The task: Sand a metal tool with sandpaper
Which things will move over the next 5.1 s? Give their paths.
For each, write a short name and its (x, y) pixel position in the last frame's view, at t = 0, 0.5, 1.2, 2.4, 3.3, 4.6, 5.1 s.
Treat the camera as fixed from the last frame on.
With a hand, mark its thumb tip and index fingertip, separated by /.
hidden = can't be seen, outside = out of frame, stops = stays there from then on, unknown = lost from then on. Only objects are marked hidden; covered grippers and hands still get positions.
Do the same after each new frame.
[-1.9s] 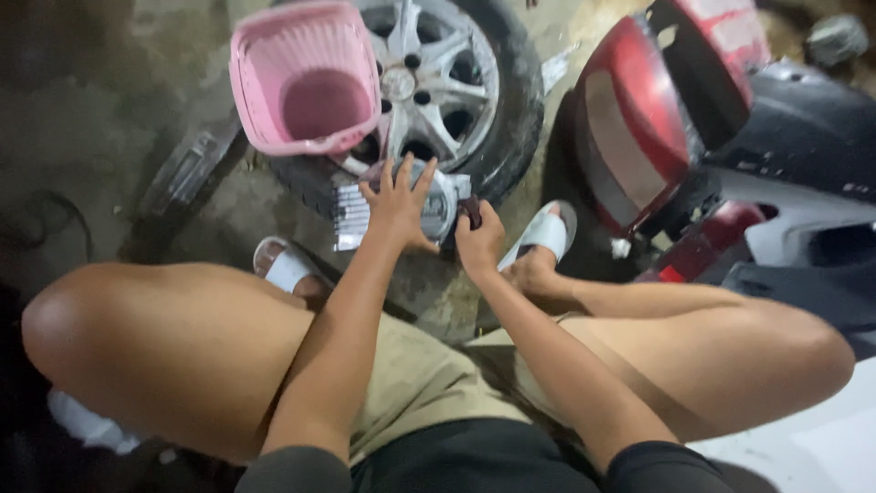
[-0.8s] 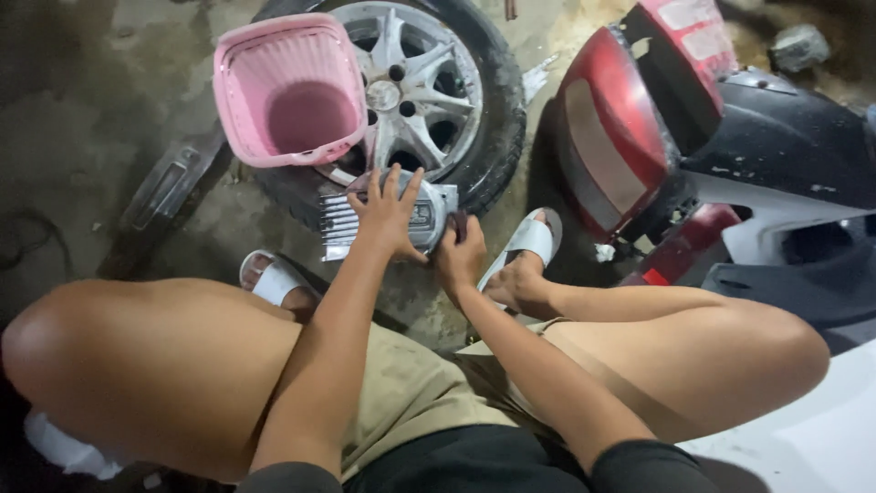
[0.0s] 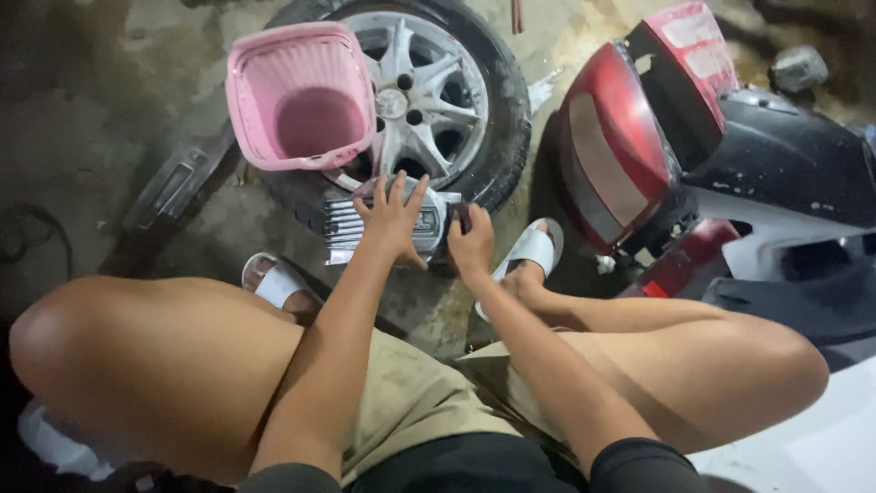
dark maroon folded sandpaper: (461, 218) (462, 223) (459, 212) (456, 259) (459, 248) (467, 198) (488, 249)
right hand: (459, 219)/(462, 221) (456, 221)/(462, 224) (457, 209)/(461, 215) (449, 244)/(454, 254) (447, 236)/(452, 252) (455, 190)/(463, 203) (481, 227)/(484, 236)

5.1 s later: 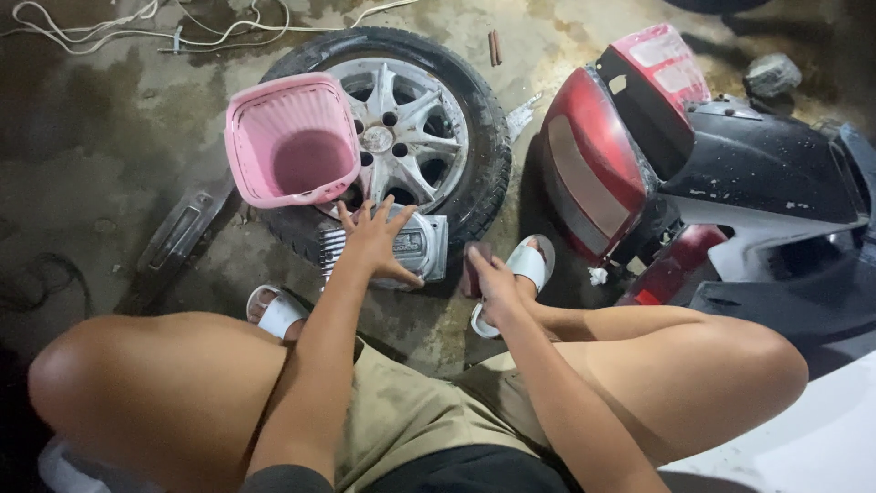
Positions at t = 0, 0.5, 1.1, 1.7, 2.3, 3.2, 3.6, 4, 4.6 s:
dark maroon folded sandpaper: (475, 267) (469, 259) (465, 247) (461, 243) (463, 241) (457, 229) (443, 197) (456, 227) (458, 231)
left hand: (421, 289)/(415, 207) (432, 273)/(408, 205) (438, 264)/(394, 193) stops
right hand: (466, 246)/(471, 255) (462, 247)/(465, 252) (458, 242)/(457, 250) (452, 237)/(456, 255) (451, 236)/(460, 253) (449, 222)/(455, 243) (435, 198)/(445, 209) (448, 221)/(458, 238) (449, 224)/(458, 240)

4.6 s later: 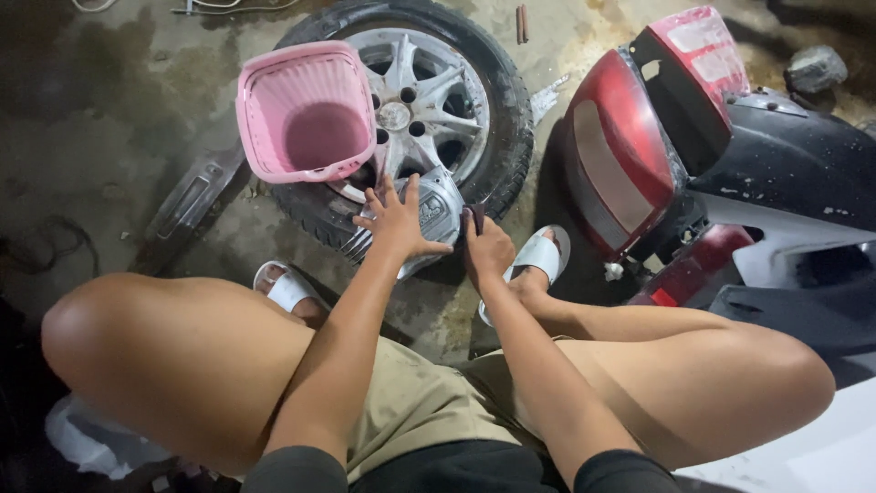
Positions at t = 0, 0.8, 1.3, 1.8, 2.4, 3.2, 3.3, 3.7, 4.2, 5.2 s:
dark maroon folded sandpaper: (475, 219) (477, 209) (471, 196) (475, 219) (475, 207) (476, 203) (472, 190) (463, 178) (495, 232) (493, 221)
right hand: (467, 212)/(474, 229) (470, 204)/(478, 221) (460, 194)/(472, 206) (468, 215)/(476, 238) (466, 205)/(480, 231) (471, 202)/(485, 225) (463, 190)/(479, 208) (458, 183)/(470, 192) (487, 242)/(497, 217) (478, 222)/(493, 222)

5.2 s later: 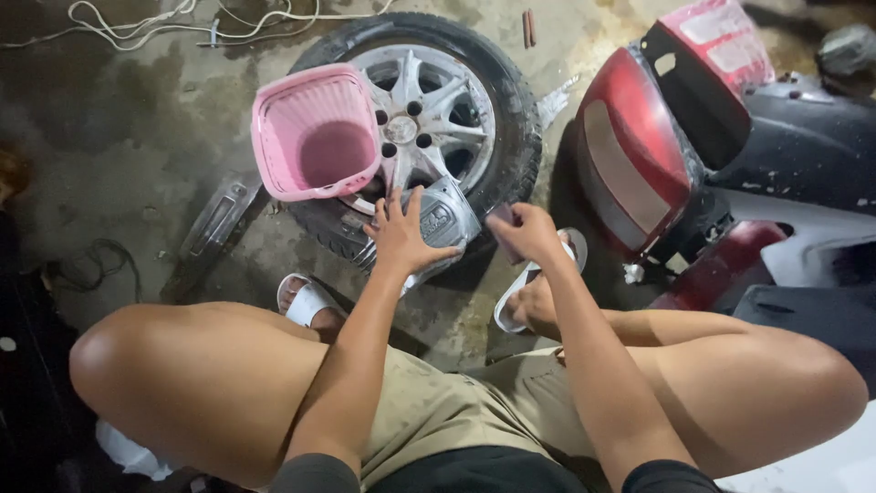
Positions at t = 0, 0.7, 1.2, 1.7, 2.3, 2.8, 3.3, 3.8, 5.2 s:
dark maroon folded sandpaper: (502, 226) (483, 228) (483, 238) (484, 226) (484, 226) (481, 226) (480, 235) (482, 222) (483, 240)
right hand: (486, 227)/(502, 226) (477, 225)/(481, 227) (482, 235)/(484, 242) (481, 225)/(483, 227) (484, 225)/(484, 223) (484, 221)/(484, 221) (485, 230)/(485, 231) (484, 215)/(484, 216) (484, 235)/(483, 233)

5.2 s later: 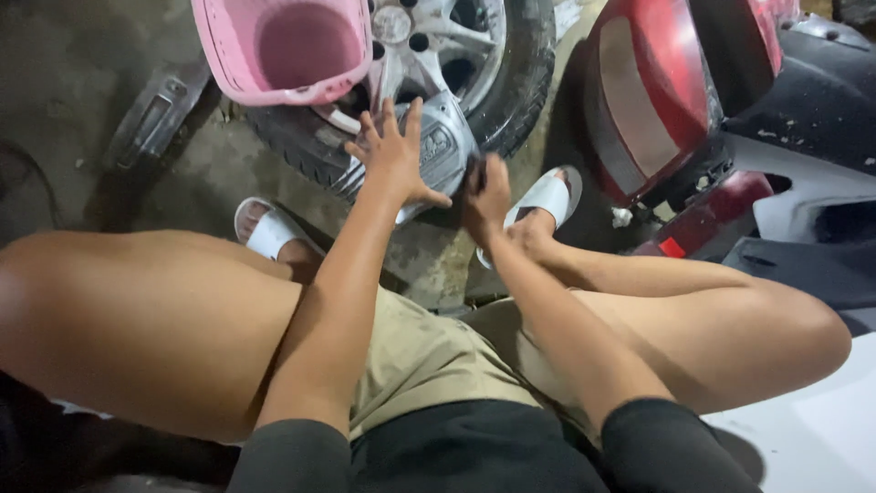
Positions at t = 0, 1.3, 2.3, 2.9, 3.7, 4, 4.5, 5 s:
dark maroon folded sandpaper: (476, 175) (489, 189) hidden (491, 187) (481, 177) (478, 174) (479, 180) (482, 167)
right hand: (479, 170)/(477, 166) (483, 199)/(494, 156) (489, 231)/(467, 181) (485, 172)/(488, 170) (471, 169)/(474, 183) (469, 163)/(475, 177) (471, 169)/(478, 186) (472, 157)/(477, 176)

